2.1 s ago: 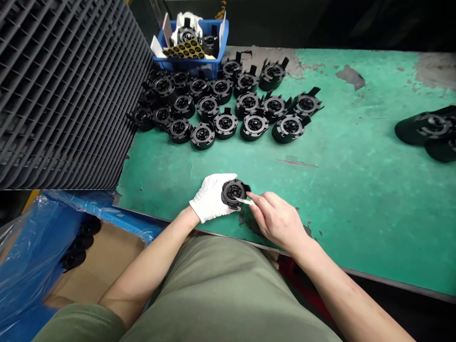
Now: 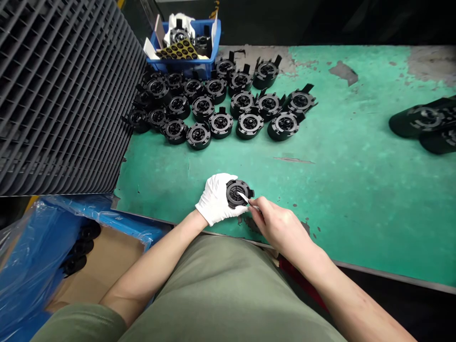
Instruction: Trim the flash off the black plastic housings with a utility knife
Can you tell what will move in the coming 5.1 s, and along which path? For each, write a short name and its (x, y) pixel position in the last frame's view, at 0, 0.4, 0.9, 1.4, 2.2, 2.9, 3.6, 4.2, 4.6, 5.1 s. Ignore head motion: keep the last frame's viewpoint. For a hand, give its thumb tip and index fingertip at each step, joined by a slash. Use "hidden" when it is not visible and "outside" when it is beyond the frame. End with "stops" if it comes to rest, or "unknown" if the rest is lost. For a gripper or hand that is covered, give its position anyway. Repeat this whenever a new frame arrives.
black plastic housing: (238, 194) (238, 193) (238, 193) (237, 193) (239, 196) (240, 196) (241, 196) (222, 186) (236, 182) (218, 154)
slim metal utility knife: (253, 204) (253, 206) (253, 208) (253, 207) (262, 199) (256, 201) (271, 197) (309, 197) (307, 200) (312, 199)
left hand: (249, 208)/(237, 181) (248, 207)/(236, 180) (249, 207)/(237, 180) (249, 207)/(236, 180) (239, 214)/(243, 176) (247, 218)/(243, 180) (243, 217)/(239, 176) (218, 197)/(236, 173) (238, 195)/(240, 174) (242, 184)/(233, 146)
right hand: (253, 209)/(253, 209) (253, 210)/(254, 214) (251, 212)/(253, 213) (250, 212)/(252, 214) (262, 203)/(257, 199) (259, 206)/(255, 203) (267, 202)/(264, 192) (300, 200)/(300, 187) stops

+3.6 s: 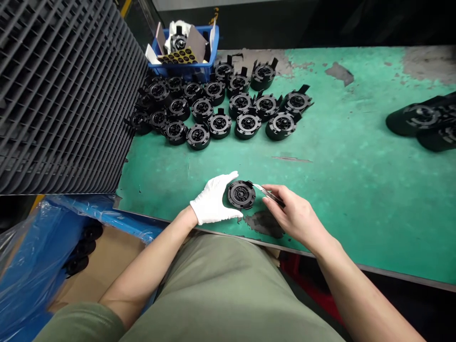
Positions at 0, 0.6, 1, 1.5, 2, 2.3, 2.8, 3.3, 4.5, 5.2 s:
black plastic housing: (241, 195) (221, 185) (235, 180) (216, 151) (214, 189) (230, 197) (244, 197) stops
slim metal utility knife: (270, 195) (307, 195) (305, 197) (311, 196) (283, 196) (269, 197) (276, 205) (265, 205) (261, 197) (262, 200)
left hand: (243, 215)/(238, 176) (217, 196)/(235, 171) (237, 193)/(239, 173) (240, 180)/(231, 144) (214, 206)/(211, 173) (230, 217)/(233, 180) (249, 222)/(246, 184) (249, 221)/(245, 191) (250, 222)/(244, 198) (250, 222)/(246, 197)
right hand: (266, 200)/(263, 190) (298, 197)/(299, 185) (299, 200)/(299, 188) (301, 199)/(300, 187) (276, 198)/(273, 187) (267, 201)/(264, 190) (277, 212)/(273, 202) (269, 214)/(264, 204) (269, 203)/(263, 197) (271, 207)/(265, 199)

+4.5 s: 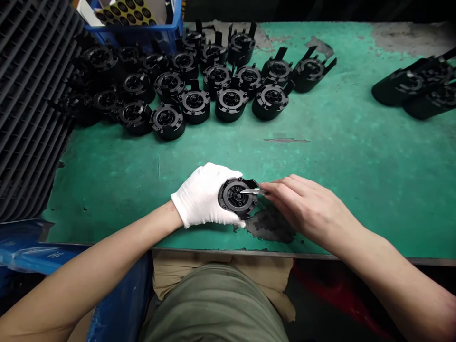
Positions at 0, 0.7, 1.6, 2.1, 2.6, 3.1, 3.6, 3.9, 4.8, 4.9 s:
black plastic housing: (238, 197) (238, 197) (238, 196) (239, 197) (238, 197) (231, 205) (237, 204) stops
slim metal utility knife: (259, 191) (261, 195) (261, 200) (261, 205) (257, 209) (262, 212) (261, 201) (260, 202) stops
left hand: (251, 228)/(237, 196) (250, 228)/(239, 194) (230, 227)/(251, 178) (236, 225)/(252, 188) (237, 225)/(250, 187) (236, 241)/(214, 191) (253, 238)/(239, 198) (254, 237)/(237, 199) stops
right hand: (271, 197)/(261, 191) (274, 202)/(266, 192) (289, 212)/(271, 198) (285, 221)/(268, 204) (275, 224)/(264, 207) (269, 226)/(264, 214) (276, 211)/(266, 199) (274, 210)/(265, 197) (280, 210)/(263, 196) (283, 210)/(265, 196)

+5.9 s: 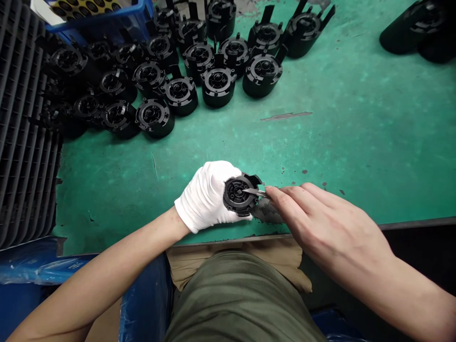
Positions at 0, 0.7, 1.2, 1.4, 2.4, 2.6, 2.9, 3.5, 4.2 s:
left hand: (264, 225)/(238, 190) (262, 219)/(238, 188) (237, 227)/(252, 174) (240, 216)/(261, 172) (256, 230)/(257, 183) (256, 230)/(255, 185) (257, 228)/(250, 193) (258, 229)/(249, 194) (262, 223)/(232, 189)
right hand: (290, 205)/(269, 189) (290, 210)/(271, 194) (297, 212)/(275, 195) (292, 217)/(273, 199) (282, 190)/(267, 182) (289, 190)/(269, 183) (291, 189)/(270, 184) (287, 184)/(264, 187) (281, 191)/(267, 181)

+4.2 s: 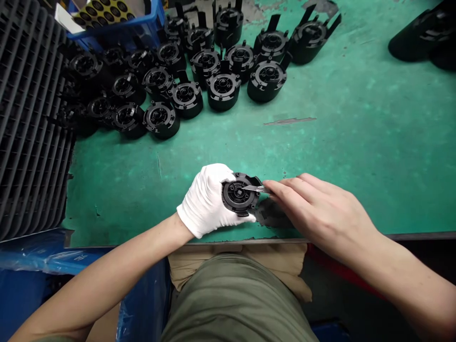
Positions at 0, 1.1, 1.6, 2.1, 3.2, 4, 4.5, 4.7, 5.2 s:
black plastic housing: (239, 193) (239, 193) (238, 193) (241, 207) (244, 209) (244, 187) (250, 188) stops
slim metal utility knife: (261, 189) (261, 195) (260, 197) (272, 195) (266, 217) (269, 189) (278, 185) (274, 184) (274, 186)
left hand: (260, 225)/(232, 191) (260, 227)/(234, 189) (258, 231)/(233, 184) (249, 242)/(220, 191) (248, 237)/(264, 189) (263, 218)/(240, 179) (263, 208)/(251, 180) stops
right hand: (280, 195)/(267, 184) (290, 205)/(270, 189) (290, 206)/(268, 190) (286, 210)/(276, 195) (295, 226)/(274, 209) (281, 199)/(274, 184) (299, 195)/(282, 178) (295, 193)/(277, 179) (299, 195)/(279, 181)

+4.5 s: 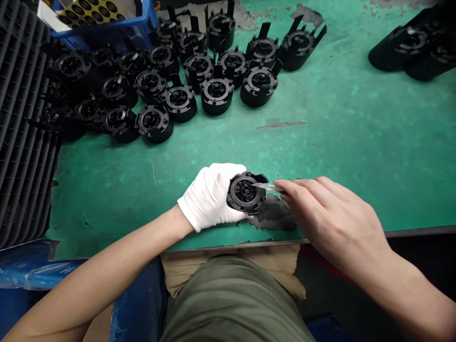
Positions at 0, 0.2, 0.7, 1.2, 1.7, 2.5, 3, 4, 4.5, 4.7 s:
black plastic housing: (246, 192) (246, 192) (246, 192) (245, 192) (246, 192) (247, 193) (221, 184) (223, 188) stops
slim metal utility knife: (273, 188) (269, 188) (268, 189) (269, 194) (274, 197) (280, 203) (294, 186) (249, 176) (243, 171) (243, 171)
left hand: (258, 212)/(246, 184) (259, 212)/(247, 185) (256, 212)/(247, 185) (257, 213)/(246, 185) (259, 214)/(246, 180) (270, 231)/(243, 176) (211, 173)/(218, 147) (231, 215)/(228, 159) (235, 215)/(234, 161) (233, 211)/(234, 164)
right hand: (293, 198)/(276, 181) (289, 196)/(271, 183) (293, 198)/(274, 185) (296, 203)/(275, 189) (288, 208)/(277, 194) (280, 211)/(274, 198) (296, 196)/(284, 179) (258, 179)/(251, 170) (263, 164)/(242, 164) (265, 164)/(240, 168)

